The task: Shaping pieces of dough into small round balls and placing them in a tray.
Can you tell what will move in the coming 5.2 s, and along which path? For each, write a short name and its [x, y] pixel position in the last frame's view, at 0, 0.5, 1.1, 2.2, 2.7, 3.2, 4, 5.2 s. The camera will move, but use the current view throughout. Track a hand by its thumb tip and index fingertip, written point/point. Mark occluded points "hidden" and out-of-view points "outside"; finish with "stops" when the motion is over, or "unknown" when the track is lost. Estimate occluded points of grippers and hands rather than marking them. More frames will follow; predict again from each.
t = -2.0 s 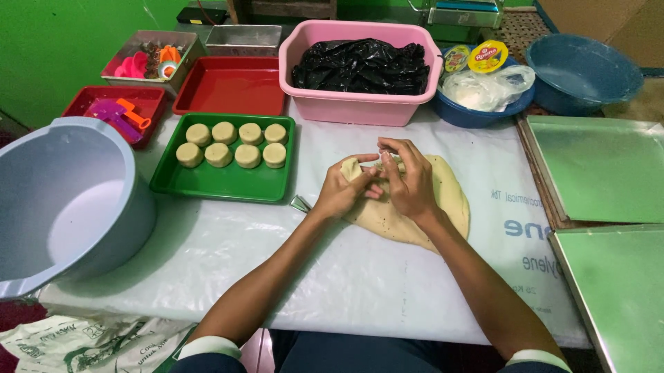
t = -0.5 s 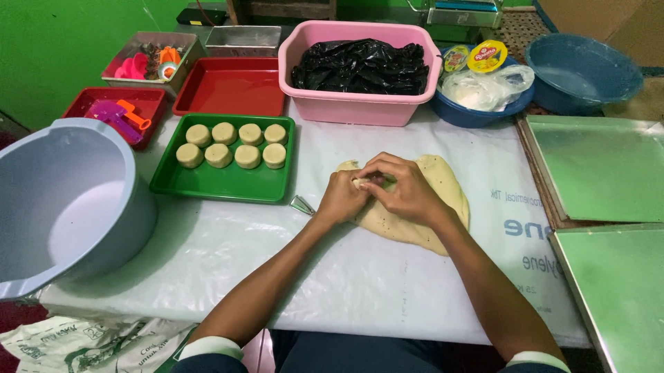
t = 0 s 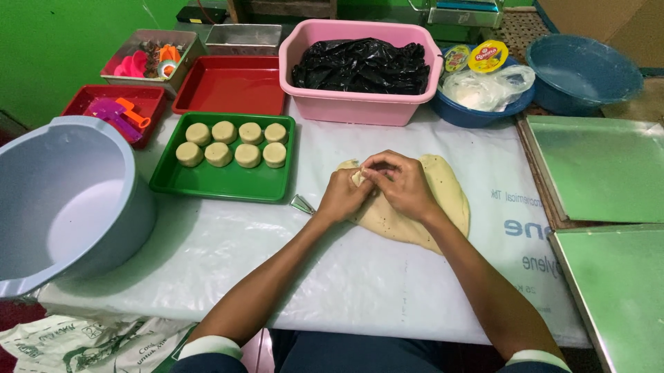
small dough piece: [358, 178] [359, 181] [353, 175] [362, 183] [377, 187] [371, 182] [359, 160] hidden
left hand: [375, 180]/[368, 193] [360, 166]/[369, 189] [368, 175]/[370, 170] [355, 169]/[365, 156] [326, 147]/[372, 154] [335, 139]/[369, 139] [380, 146]/[386, 153] [318, 133]/[351, 116]
right hand: [364, 175]/[362, 166] [391, 167]/[386, 161] [385, 175]/[390, 175] [376, 157]/[374, 149] [362, 171]/[357, 167] [371, 162]/[360, 172] [391, 137]/[391, 125] [332, 201]/[329, 153]

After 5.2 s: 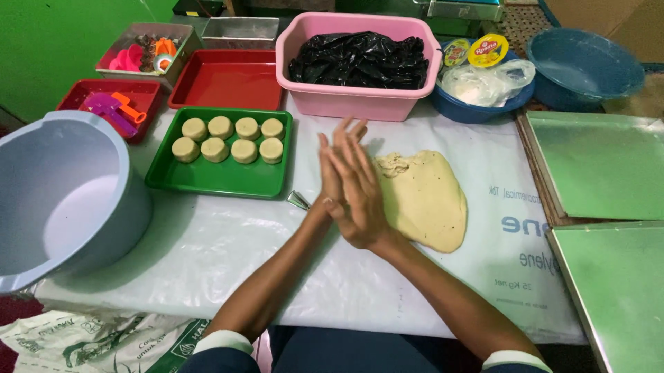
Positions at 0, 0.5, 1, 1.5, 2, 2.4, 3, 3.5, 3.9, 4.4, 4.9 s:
small dough piece: hidden [349, 179] [380, 184] [405, 184] [374, 182] [377, 181] [400, 187] [382, 179] [361, 185] [403, 189] [394, 187]
left hand: [318, 130]/[350, 112] [311, 138]/[312, 91] [367, 185]/[370, 113] [408, 212]/[400, 135] [368, 169]/[342, 119] [357, 162]/[355, 115] [411, 228]/[399, 138] [403, 193]/[376, 119] [344, 171]/[336, 117] [417, 226]/[405, 138] [397, 191]/[369, 123]
right hand: [331, 199]/[328, 150] [356, 181]/[351, 141] [384, 161]/[378, 126] [435, 142]/[412, 103] [396, 156]/[371, 127] [398, 155]/[383, 133] [428, 151]/[407, 117] [379, 184]/[386, 120] [373, 168]/[350, 145] [429, 148]/[408, 110] [423, 162]/[400, 116]

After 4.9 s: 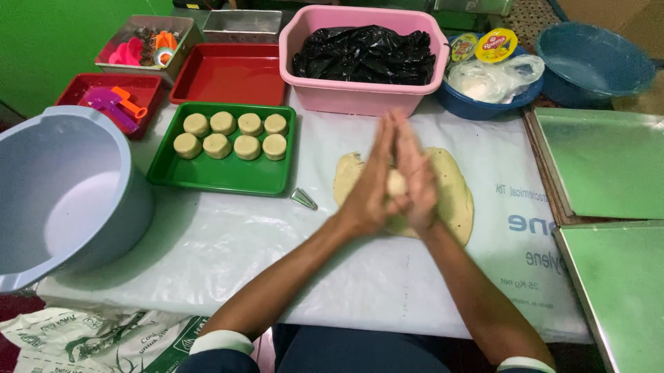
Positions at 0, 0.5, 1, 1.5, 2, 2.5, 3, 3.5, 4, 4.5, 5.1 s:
small dough piece: [395, 183] [377, 181] [373, 184] [390, 180] [379, 154] [374, 162] [385, 165] [386, 166] [387, 170] [382, 167] [387, 171]
left hand: [399, 188]/[371, 118] [397, 188]/[376, 115] [394, 187]/[372, 119] [399, 176]/[385, 131] [393, 159]/[372, 114] [375, 147]/[365, 126] [392, 174]/[381, 133] [384, 158]/[374, 131] [390, 167]/[378, 135] [387, 172]/[371, 125] [388, 164]/[377, 129]
right hand: [425, 159]/[403, 112] [383, 157]/[354, 142] [373, 166]/[353, 148] [426, 147]/[405, 115] [397, 151]/[395, 121] [361, 172]/[373, 146] [377, 171]/[376, 161] [365, 176]/[369, 151] [369, 180]/[368, 159] [370, 181]/[368, 148] [367, 176]/[367, 162]

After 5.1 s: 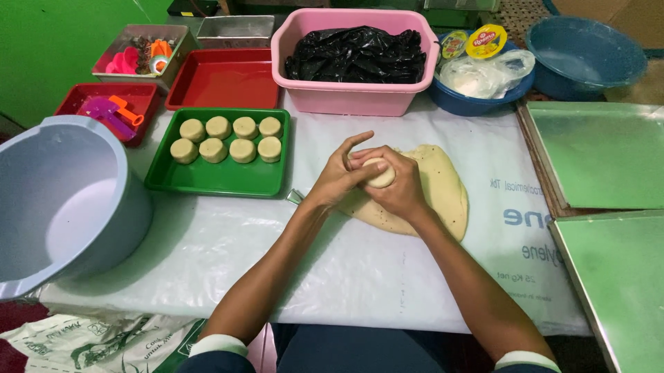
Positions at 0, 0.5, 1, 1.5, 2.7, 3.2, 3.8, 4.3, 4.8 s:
small dough piece: [379, 172] [373, 164] [370, 176] [374, 174] [379, 172] [374, 173] [363, 160] [359, 167] [356, 169]
left hand: [379, 165]/[368, 131] [378, 177]/[359, 120] [381, 183]/[367, 124] [375, 166]/[363, 127] [382, 172]/[372, 133] [375, 159]/[365, 130] [384, 167]/[379, 145] [382, 180]/[367, 143] [381, 182]/[366, 146]
right hand: [358, 178]/[358, 164] [362, 179]/[359, 143] [352, 185]/[351, 166] [351, 189]/[352, 162] [356, 179]/[360, 166] [353, 186]/[351, 154] [361, 173]/[361, 152] [359, 177]/[355, 160] [355, 180]/[346, 161]

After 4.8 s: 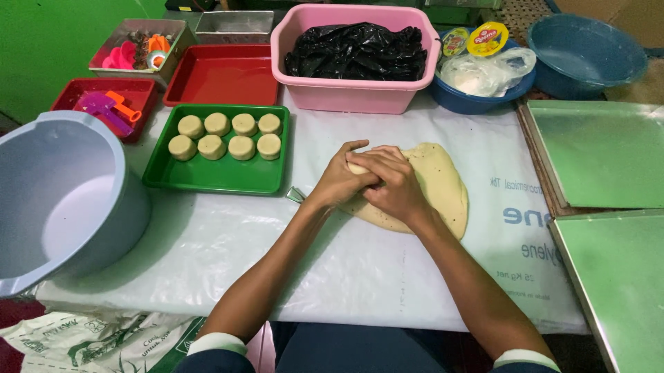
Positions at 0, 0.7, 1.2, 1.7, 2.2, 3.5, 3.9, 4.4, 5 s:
small dough piece: [358, 167] [360, 164] [375, 163] [379, 167] [373, 165] [336, 104] [208, 149] [167, 168] [167, 168]
left hand: [382, 180]/[368, 144] [367, 147]/[360, 132] [373, 153]/[357, 129] [387, 174]/[372, 129] [376, 157]/[360, 127] [360, 161]/[360, 140] [361, 154]/[360, 139] [354, 160]/[355, 146] [355, 157]/[360, 140]
right hand: [356, 178]/[348, 158] [357, 181]/[364, 136] [358, 173]/[378, 144] [361, 171]/[363, 157] [357, 177]/[358, 139] [321, 136]/[310, 87] [192, 167]/[192, 141] [176, 172]/[165, 165] [173, 170]/[148, 159]

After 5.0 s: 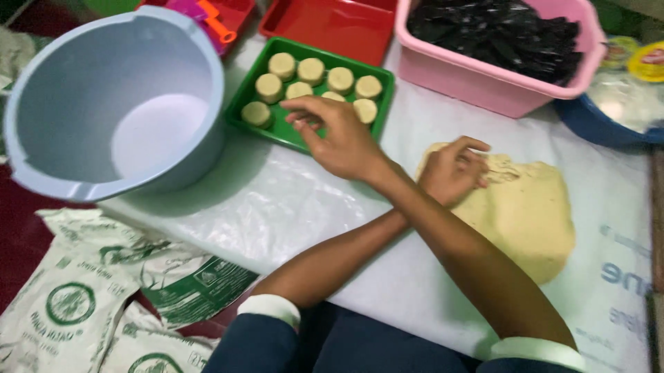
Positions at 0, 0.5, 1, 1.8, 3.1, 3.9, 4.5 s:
rough lump of dough: hidden hidden hidden hidden hidden [576, 165] [479, 152]
left hand: [474, 165]/[487, 148] [488, 152]/[493, 146] [509, 154]/[497, 145] [526, 168]/[497, 143] [520, 164]/[498, 143] [517, 157]/[495, 141] [486, 121]/[503, 121]
right hand: [302, 126]/[283, 106] [491, 148]/[494, 143] [493, 151]/[494, 156] [510, 132]/[509, 168] [506, 139]/[507, 168] [630, 126]/[576, 161] [486, 159]/[490, 128]

